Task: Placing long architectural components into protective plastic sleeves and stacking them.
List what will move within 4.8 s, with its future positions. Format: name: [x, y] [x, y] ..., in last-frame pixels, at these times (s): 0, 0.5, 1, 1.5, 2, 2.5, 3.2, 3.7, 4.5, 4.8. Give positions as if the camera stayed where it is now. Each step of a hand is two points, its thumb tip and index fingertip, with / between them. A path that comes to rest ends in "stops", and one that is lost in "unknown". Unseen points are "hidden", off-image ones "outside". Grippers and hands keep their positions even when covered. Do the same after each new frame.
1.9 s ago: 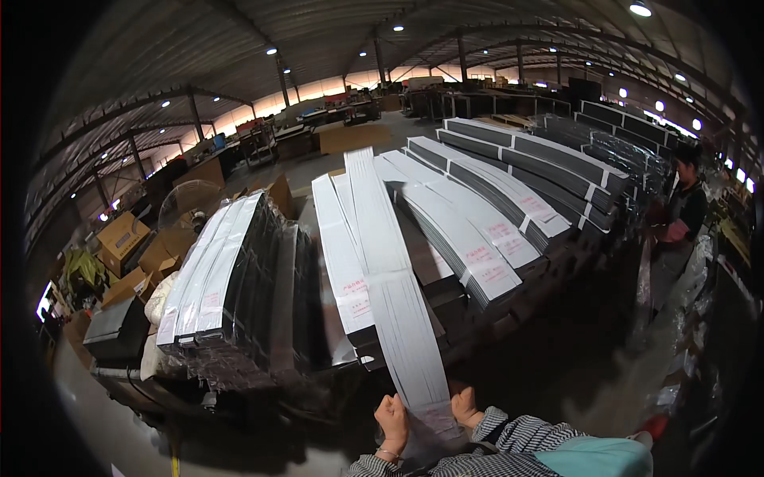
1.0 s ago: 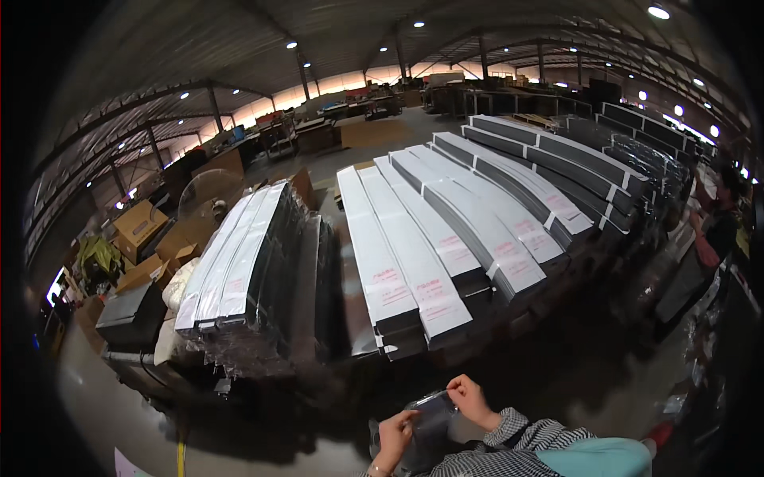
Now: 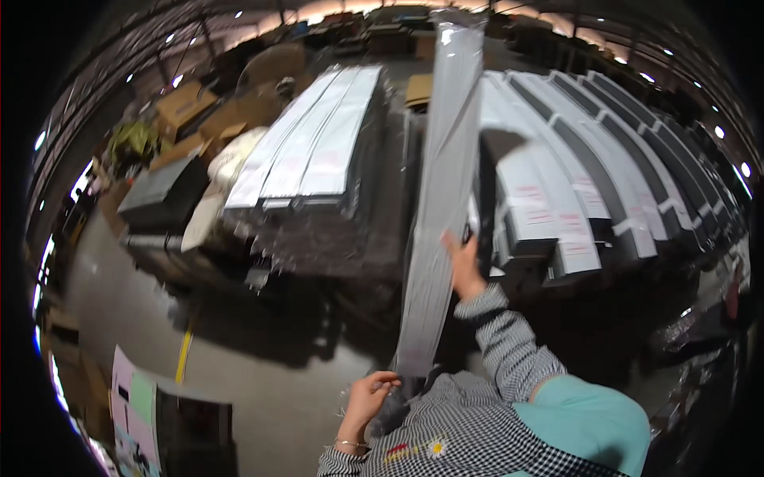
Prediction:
long white slat bundle: [443, 197] [388, 202] [393, 172] [392, 180] stops
long white slat bundle: [516, 173] [516, 173] [516, 173] [499, 156] [523, 212] stops
clear plastic sleeve: [443, 197] [388, 202] [393, 172] [392, 180] stops
clear plastic sleeve: hidden hidden hidden [383, 375] [459, 368] [488, 374] [526, 382] [506, 391] [519, 353] [522, 355]
left hand: [390, 383]/[395, 372] [384, 325]/[390, 316] [377, 303]/[381, 274] [410, 323]/[423, 293] [497, 322]/[508, 296] [462, 304]/[459, 275] [492, 354]/[490, 360] [474, 390]/[489, 385] [504, 324]/[502, 315] [495, 346]/[501, 336]
right hand: [446, 238]/[455, 228] [402, 163]/[402, 170] [395, 204]/[399, 192] [499, 227]/[520, 203] [474, 376]/[483, 339] [503, 367]/[513, 356] [573, 354]/[568, 366] [544, 391]/[543, 388] [555, 310]/[556, 307] [562, 311]/[563, 310]

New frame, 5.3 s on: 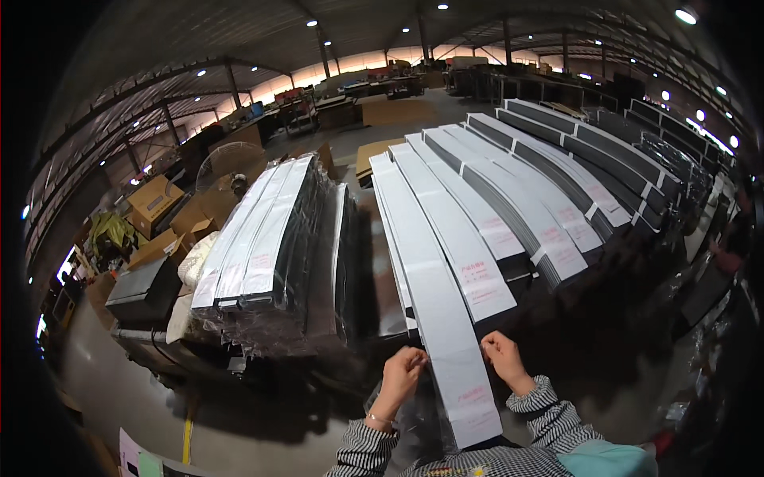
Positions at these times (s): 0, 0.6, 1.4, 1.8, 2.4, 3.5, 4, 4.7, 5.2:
long white slat bundle: [430, 280] [418, 270] [414, 404] [338, 403] [332, 264] hidden hidden [331, 250] [331, 250]
clear plastic sleeve: [451, 405] [450, 430] [408, 403] [321, 405] [329, 263] hidden hidden [331, 250] [331, 250]
clear plastic sleeve: hidden hidden hidden hidden hidden [228, 379] [227, 384] [289, 383] [366, 372]
left hand: [422, 359]/[421, 360] [431, 418]/[426, 405] [393, 400]/[396, 385] [211, 385]/[206, 334] [343, 405]/[345, 394] [226, 309]/[235, 313] [231, 320]/[238, 322] [265, 377]/[266, 378] [370, 333]/[370, 327]
right hand: [485, 344]/[484, 348] [465, 399]/[466, 389] [449, 380]/[449, 371] [392, 452]/[394, 421] [351, 220]/[353, 225] [348, 307]/[355, 311] [348, 321]/[361, 320] [343, 297]/[349, 285] [476, 318]/[485, 276]

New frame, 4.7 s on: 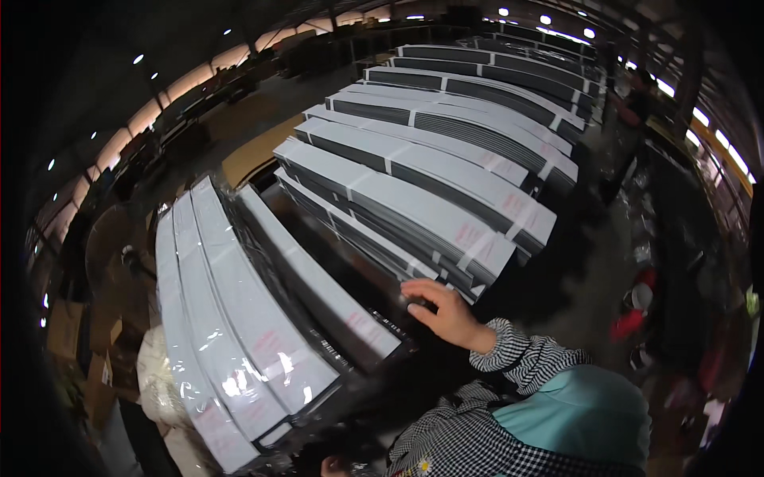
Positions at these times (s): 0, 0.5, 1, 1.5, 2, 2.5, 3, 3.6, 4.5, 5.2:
long white slat bundle: [436, 173] [438, 173] [519, 212] [549, 203] [549, 203] [549, 203] [546, 202] [452, 206] [623, 321] [381, 266]
clear plastic sleeve: [406, 448] [499, 360] [606, 343] [665, 325] [617, 321] [605, 307] [604, 289] [558, 333] [616, 330] [383, 267]
left hand: [338, 457]/[338, 457] [462, 327]/[455, 322] [555, 319]/[546, 304] [616, 339]/[609, 348] [582, 336]/[582, 325] [562, 302]/[560, 303] [552, 283]/[550, 285] [529, 333]/[521, 333] [620, 367]/[620, 357] outside
right hand: [411, 311]/[405, 293] [530, 252]/[521, 210] [602, 304]/[594, 275] [657, 285]/[652, 296] [612, 295]/[608, 294] [582, 260]/[582, 259] [572, 239]/[571, 242] [535, 298]/[528, 295] [573, 327]/[558, 296] [362, 232]/[360, 216]

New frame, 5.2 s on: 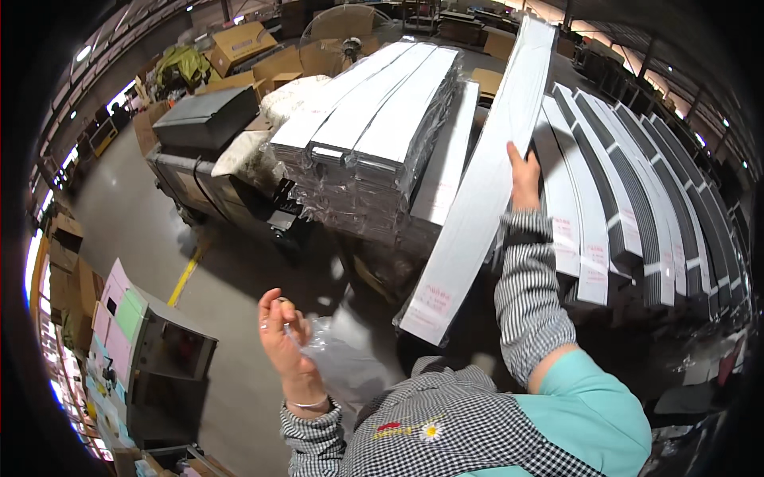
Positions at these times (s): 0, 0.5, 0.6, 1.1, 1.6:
long white slat bundle: [492, 179] [474, 160] [456, 160] [453, 135] [447, 133]
clear plastic sleeve: [492, 179] [474, 159] [456, 160] [453, 135] [447, 133]
clear plastic sleeve: [346, 358] [298, 286] [291, 276] [308, 274] [397, 303]
left hand: [268, 304]/[272, 293] [257, 226]/[257, 219] [263, 211]/[261, 202] [292, 207]/[294, 206] [390, 261]/[399, 245]
right hand: [503, 144]/[512, 143] [467, 128]/[462, 136] [462, 130]/[452, 137] [470, 163]/[459, 165] [534, 249]/[555, 228]

